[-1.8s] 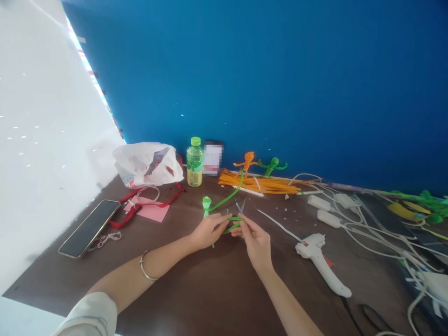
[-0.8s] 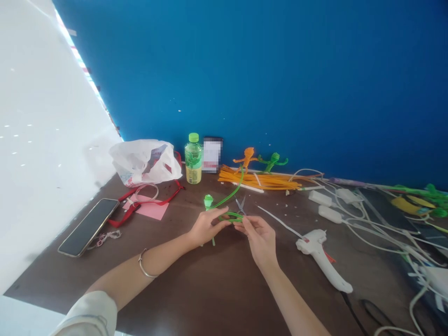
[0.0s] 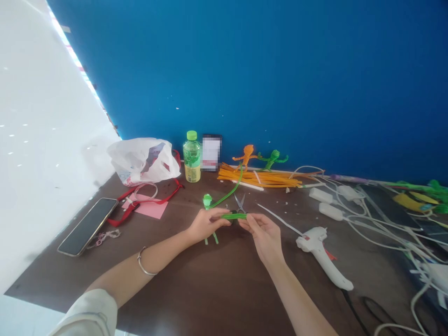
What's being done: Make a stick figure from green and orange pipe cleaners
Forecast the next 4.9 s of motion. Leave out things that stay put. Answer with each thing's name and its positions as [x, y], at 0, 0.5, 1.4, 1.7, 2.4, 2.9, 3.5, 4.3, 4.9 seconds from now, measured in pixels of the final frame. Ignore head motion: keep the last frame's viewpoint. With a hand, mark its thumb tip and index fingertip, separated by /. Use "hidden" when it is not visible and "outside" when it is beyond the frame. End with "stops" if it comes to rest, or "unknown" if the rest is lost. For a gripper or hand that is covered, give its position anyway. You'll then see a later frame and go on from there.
light green pipe cleaner figure: [207, 207] [207, 207] [207, 207] [208, 217] [223, 208] [220, 206] stops
short green pipe cleaner: [235, 216] [237, 216] [195, 195] [201, 214] [213, 213] [211, 211] stops
white hot glue gun: [318, 248] [318, 248] [318, 248] [318, 248] [264, 223] [253, 227] stops
left hand: [228, 221]/[230, 212] [224, 213]/[226, 213] [200, 191]/[202, 193] [212, 219]/[201, 223] [221, 209]/[217, 216] [218, 207]/[215, 216] stops
right hand: [248, 217]/[248, 216] [247, 222]/[250, 208] [266, 216]/[260, 213] [318, 257]/[332, 258] [259, 223]/[253, 227] [245, 228]/[243, 235] [243, 227]/[243, 235] [242, 227]/[246, 247] [244, 230]/[246, 246]

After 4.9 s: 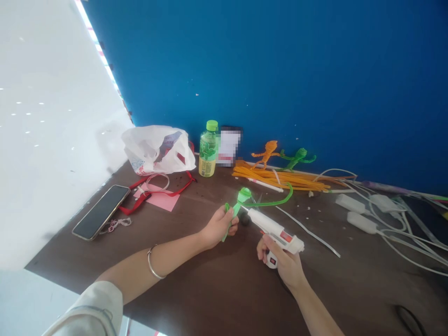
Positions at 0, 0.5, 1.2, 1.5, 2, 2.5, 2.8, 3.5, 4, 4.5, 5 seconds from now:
short green pipe cleaner: [227, 209] [227, 209] [226, 208] [225, 207] [227, 209] [236, 202] [248, 221] [243, 228] [246, 230] [240, 218] [239, 215]
white hot glue gun: [274, 232] [273, 232] [274, 233] [324, 243] [321, 253] stops
left hand: [235, 206]/[229, 215] [235, 207]/[229, 215] [234, 206]/[228, 214] [233, 205]/[228, 213] [240, 212]/[232, 215] [237, 211]/[237, 211] [236, 209]/[234, 212] [245, 220]/[243, 216] [248, 230]/[245, 216] [245, 222]/[249, 219] [242, 216]/[248, 224]
right hand: [264, 235]/[265, 252] [262, 233]/[260, 242] [265, 238]/[273, 252] [311, 246]/[321, 249] [258, 230]/[254, 227] [243, 202]/[240, 199] [255, 213]/[256, 212] [245, 218]/[246, 217] stops

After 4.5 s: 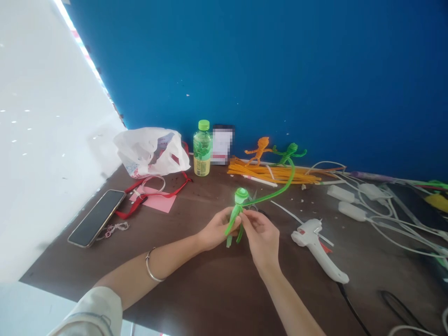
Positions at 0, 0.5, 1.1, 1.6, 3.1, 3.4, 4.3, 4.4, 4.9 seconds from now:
left hand: [241, 218]/[245, 215] [237, 212]/[244, 220] [237, 212]/[244, 220] [236, 211]/[237, 223] [235, 210]/[236, 211] [232, 207]/[238, 218] [230, 205]/[237, 223] stops

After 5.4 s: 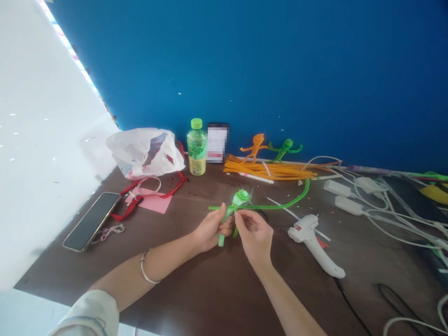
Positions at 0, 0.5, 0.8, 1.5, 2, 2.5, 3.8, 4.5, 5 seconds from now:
left hand: [224, 204]/[229, 218] [225, 203]/[231, 216] [225, 203]/[230, 218] [231, 209]/[229, 223] [230, 211]/[227, 224] [228, 208]/[225, 224] [226, 206]/[223, 222] [230, 209]/[227, 224] [230, 209]/[228, 225]

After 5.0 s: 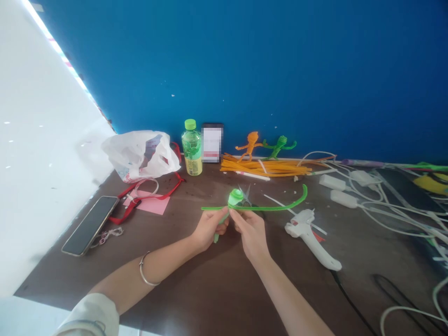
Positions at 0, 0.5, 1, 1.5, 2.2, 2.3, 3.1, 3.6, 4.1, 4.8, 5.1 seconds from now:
light green pipe cleaner figure: [232, 203] [233, 203] [243, 211] [232, 218] stops
short green pipe cleaner: [225, 208] [226, 208] [234, 218] [228, 229] [231, 227] [231, 227] [226, 230] stops
left hand: [226, 207]/[225, 224] [226, 207]/[229, 224] [215, 208]/[226, 201] [232, 216]/[233, 214] [234, 217]/[233, 212] [235, 218]/[233, 210] [229, 214]/[228, 202] [233, 219]/[230, 202] [232, 219]/[231, 203] [231, 215]/[230, 204] [231, 214]/[230, 203]
right hand: [232, 211]/[229, 212] [232, 210]/[230, 215] [243, 208]/[244, 214] [232, 215]/[232, 218] [234, 218]/[233, 221] [235, 217]/[232, 220] [232, 219]/[232, 222] [233, 219]/[232, 222] [233, 219]/[232, 222] [235, 218]/[239, 227] [235, 216]/[237, 222]

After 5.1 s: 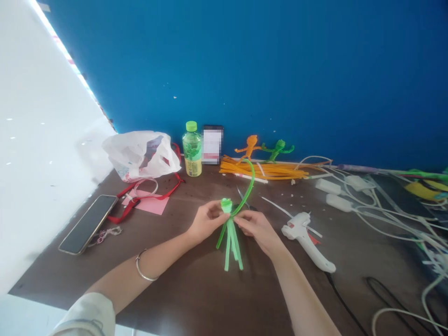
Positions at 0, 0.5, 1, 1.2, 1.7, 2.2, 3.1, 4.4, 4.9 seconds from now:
light green pipe cleaner figure: [230, 220] [229, 220] [230, 221] [230, 221] [229, 219] [223, 210] [219, 207] [224, 211] [225, 212]
short green pipe cleaner: [223, 232] [224, 231] [224, 232] [224, 233] [235, 217] [229, 206] [227, 203] [232, 209] [231, 208]
left hand: [229, 215]/[228, 204] [231, 217]/[227, 205] [230, 217]/[226, 200] [230, 217]/[225, 200] [228, 214]/[223, 198] [220, 205]/[213, 190] [217, 200]/[209, 187] [221, 206]/[214, 191] [221, 206]/[214, 191]
right hand: [233, 217]/[235, 224] [234, 217]/[233, 223] [234, 217]/[234, 224] [234, 217]/[234, 225] [242, 209]/[238, 215] [230, 220]/[233, 219] [248, 205]/[245, 206] [258, 205]/[258, 205] [226, 218]/[220, 214]

